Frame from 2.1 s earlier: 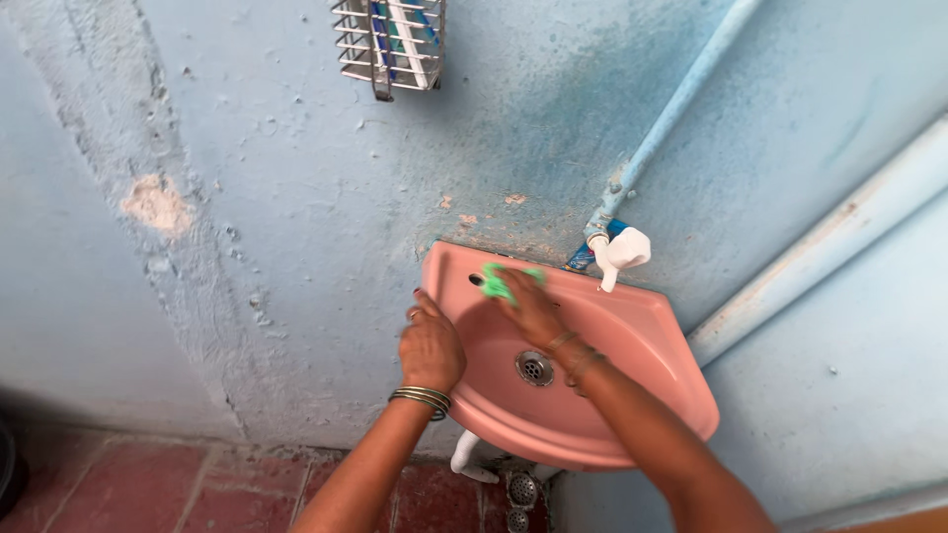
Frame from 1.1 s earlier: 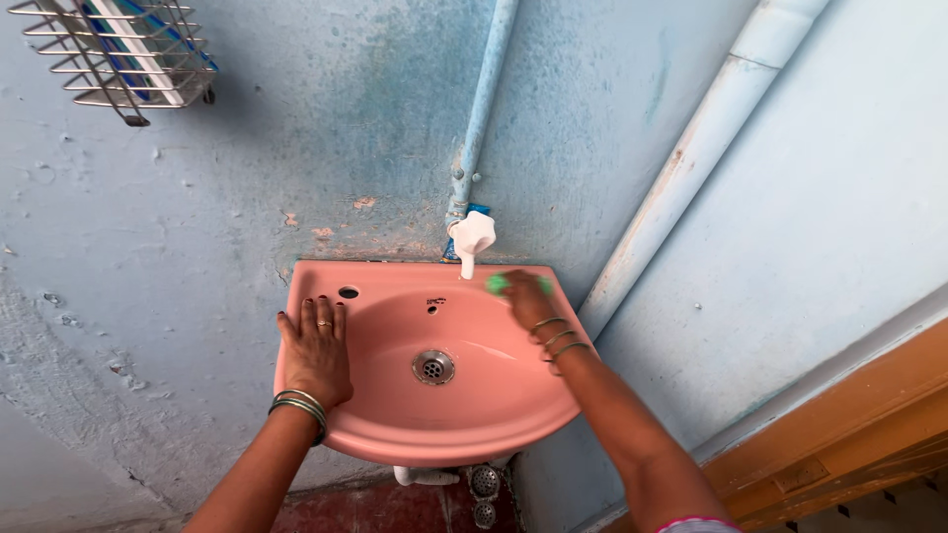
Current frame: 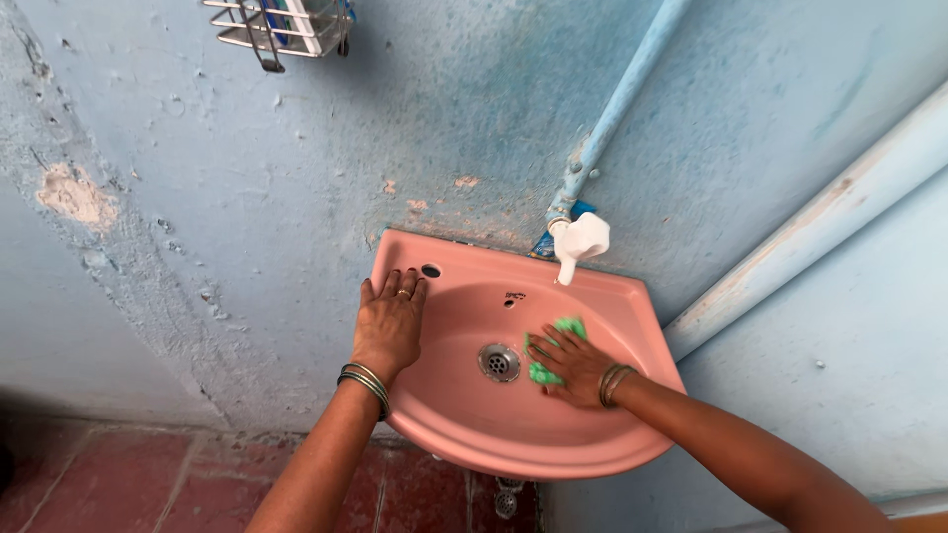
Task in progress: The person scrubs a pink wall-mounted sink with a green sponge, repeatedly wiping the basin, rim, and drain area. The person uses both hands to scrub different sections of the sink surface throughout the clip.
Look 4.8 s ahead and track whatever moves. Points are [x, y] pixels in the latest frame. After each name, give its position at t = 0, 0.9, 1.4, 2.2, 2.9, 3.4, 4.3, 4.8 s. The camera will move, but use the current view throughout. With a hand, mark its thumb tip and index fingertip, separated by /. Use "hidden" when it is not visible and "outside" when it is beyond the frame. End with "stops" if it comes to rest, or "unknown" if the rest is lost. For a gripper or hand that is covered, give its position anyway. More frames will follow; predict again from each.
green scrub sponge: [554, 351] [589, 367] [600, 378] [578, 389] [460, 329] [426, 305] [650, 363] [639, 277]
left hand: [402, 326]/[419, 277] [406, 332]/[421, 284] [482, 401]/[445, 417] [428, 364]/[408, 311] [429, 342]/[397, 297] [439, 339]/[405, 298] [535, 452]/[474, 446] [564, 485]/[541, 444]
right hand: [546, 390]/[533, 348] [584, 395]/[570, 368] [614, 379]/[609, 374] [577, 376]/[575, 364] [454, 364]/[449, 355] [421, 327]/[414, 298] [639, 369]/[665, 360] [620, 290]/[618, 291]

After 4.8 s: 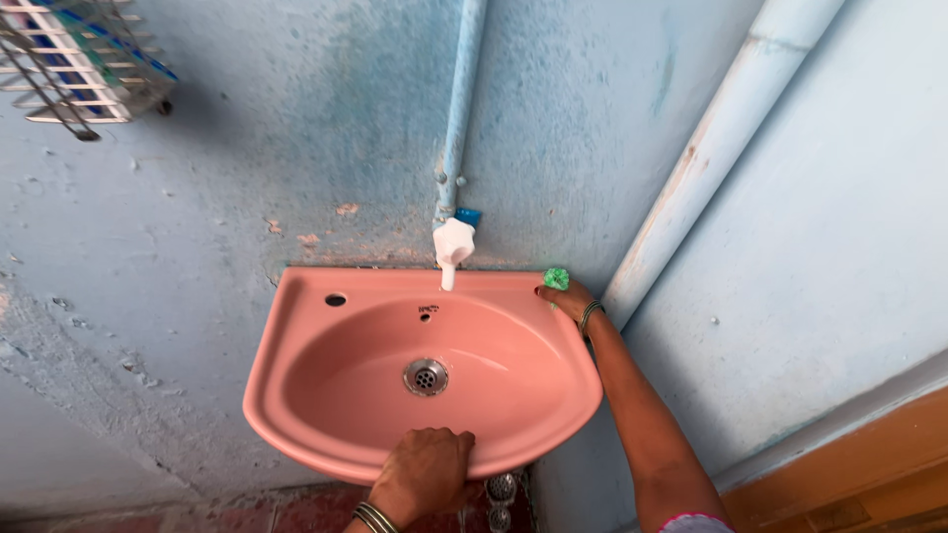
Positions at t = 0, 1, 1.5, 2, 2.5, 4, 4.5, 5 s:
green scrub sponge: [555, 278] [567, 428] [589, 394] [431, 479] [411, 474] [577, 443] [482, 450] [370, 459]
left hand: [475, 493]/[454, 456] [458, 458]/[431, 447] [372, 439]/[353, 463] [360, 429]/[357, 441] [391, 399]/[377, 427] [394, 414]/[387, 372] outside/[435, 429] [367, 479]/[374, 441]
right hand: [538, 294]/[541, 295] [543, 428]/[582, 417] [579, 394]/[589, 378] [396, 477]/[412, 455] [364, 482]/[403, 450] [551, 432]/[571, 417] [379, 477]/[378, 424] [504, 381]/[503, 371]

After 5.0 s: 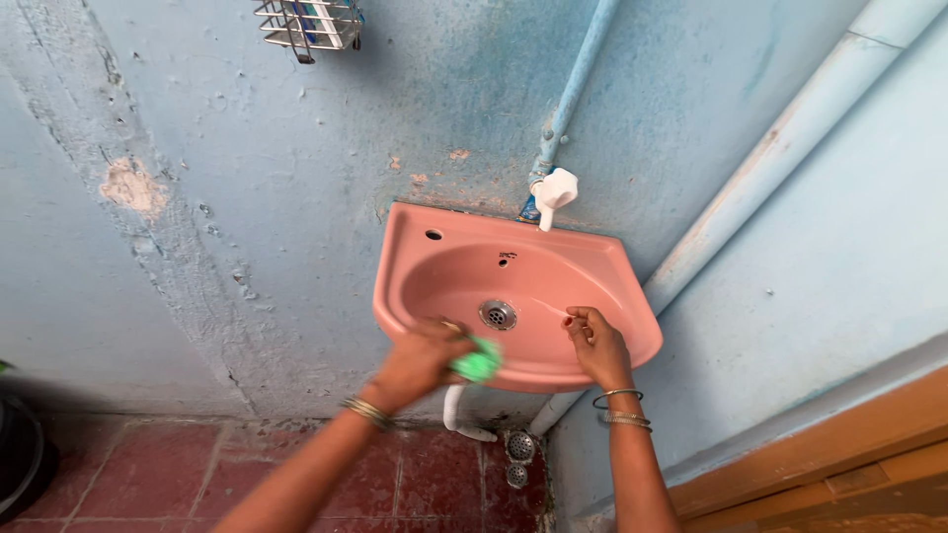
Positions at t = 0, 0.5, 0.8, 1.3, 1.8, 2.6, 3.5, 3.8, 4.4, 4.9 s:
green scrub sponge: [476, 361] [419, 280] [493, 361] [420, 294] [461, 337] [437, 333] [535, 366] [426, 323] [439, 337] [541, 386]
left hand: [474, 377]/[479, 348] [410, 267]/[422, 266] [473, 359]/[476, 354] [419, 273]/[419, 271] [453, 323]/[446, 323] [434, 314]/[429, 315] [535, 382]/[520, 356] [420, 320]/[419, 307] [446, 340]/[439, 325] [543, 388]/[542, 367]
right hand: [574, 322]/[572, 315] [564, 330]/[572, 326] [563, 332]/[569, 326] [563, 334]/[570, 328] [566, 335]/[571, 330] [566, 335]/[569, 331] [567, 337]/[566, 332] [569, 339]/[568, 333] stops

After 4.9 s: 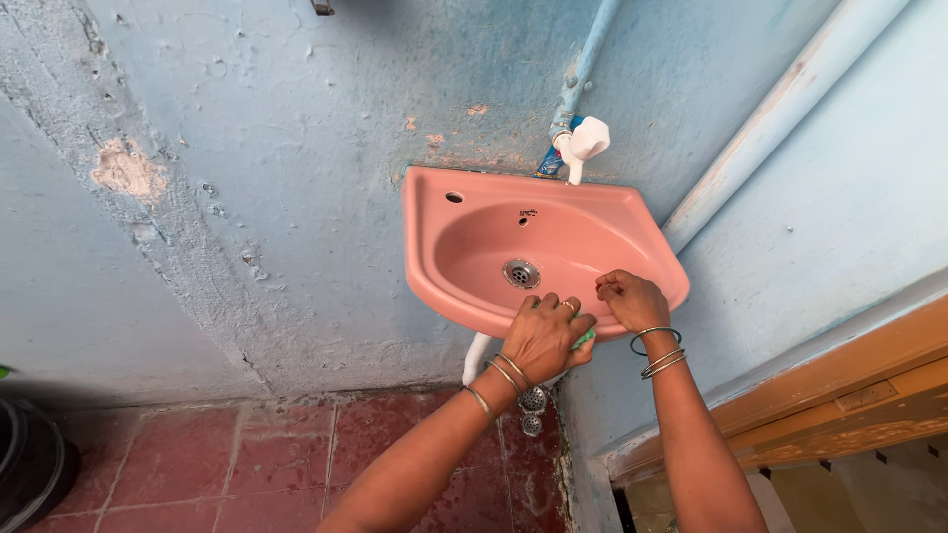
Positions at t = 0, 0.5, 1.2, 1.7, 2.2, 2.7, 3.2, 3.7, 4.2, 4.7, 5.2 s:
green scrub sponge: [582, 339] [466, 300] [613, 312] [629, 322] [569, 333] [646, 312] [684, 286] [586, 329] [610, 323] [680, 283] [583, 324]
left hand: [585, 341]/[582, 321] [472, 289]/[459, 281] [624, 309]/[602, 316] [549, 270]/[532, 263] [487, 277]/[483, 271] [486, 276]/[481, 278] [485, 278]/[482, 278] [487, 276]/[480, 281] [496, 284]/[477, 294] [501, 284]/[477, 305] [501, 273]/[491, 295]
right hand: [602, 289]/[600, 286] [606, 275]/[600, 282] [692, 293]/[635, 267] [619, 331]/[614, 297] [548, 352]/[550, 315] [617, 314]/[628, 305] [670, 301]/[665, 290] [558, 331]/[574, 317] [586, 328]/[594, 316] [668, 303]/[661, 280] [565, 328]/[579, 309]

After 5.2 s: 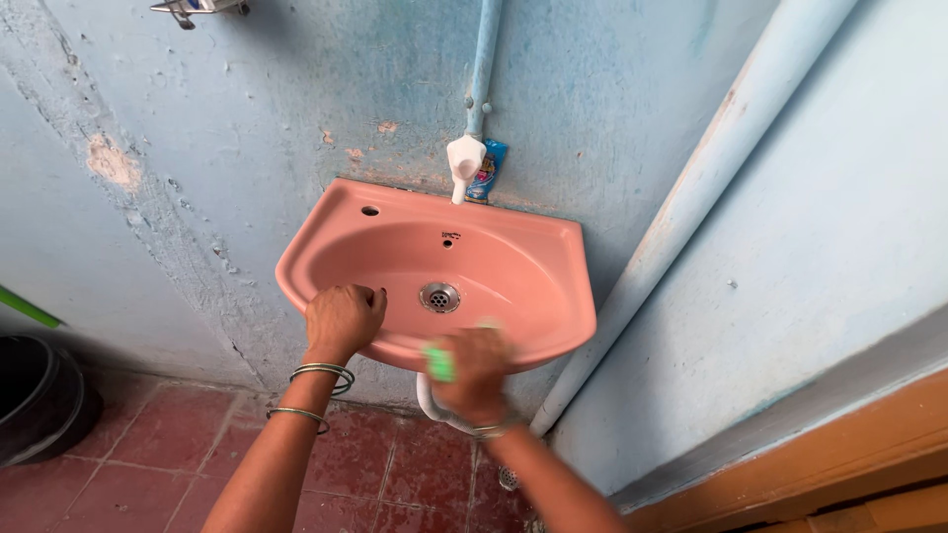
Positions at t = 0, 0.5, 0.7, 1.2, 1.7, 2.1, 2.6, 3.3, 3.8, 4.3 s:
green scrub sponge: [447, 358] [419, 351] [409, 345] [491, 361] [382, 328] [373, 316] [384, 321] [300, 282] [331, 198] [321, 234]
left hand: [379, 292]/[369, 313] [381, 285]/[375, 307] [365, 284]/[376, 300] [363, 296]/[377, 267] [444, 380]/[437, 314] [382, 332]/[382, 313] [399, 344]/[398, 323] [321, 303]/[297, 285] [347, 225]/[321, 197] [317, 273]/[308, 233]
right hand: [424, 359]/[448, 341] [384, 367]/[394, 351] [372, 363]/[373, 349] [457, 362]/[482, 353] [412, 379]/[413, 327] [515, 298]/[515, 289] [504, 293]/[499, 293] [486, 293]/[484, 297] [491, 294]/[491, 300] [494, 295]/[495, 304]

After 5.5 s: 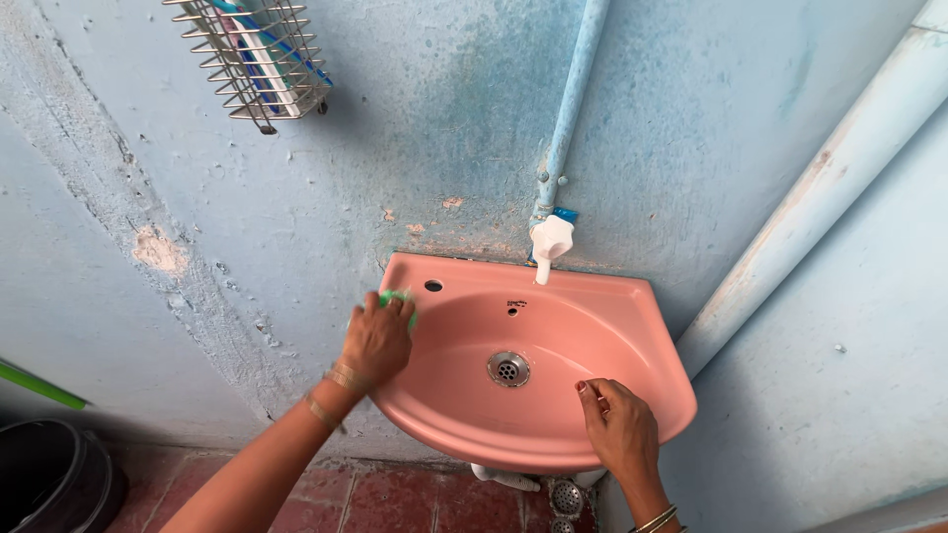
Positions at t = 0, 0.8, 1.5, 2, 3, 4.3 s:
green scrub sponge: [397, 306] [380, 369] [522, 434] [515, 455] [625, 319] [640, 360]
left hand: [402, 333]/[404, 310] [390, 392]/[386, 372] [557, 463]/[553, 431] [458, 389]/[459, 371] [472, 414]/[462, 422] [470, 415]/[464, 422]
right hand: [581, 386]/[586, 393] [579, 381]/[588, 389] [624, 432]/[595, 385] [504, 474]/[518, 441] [623, 318]/[625, 307] [640, 354]/[629, 331]

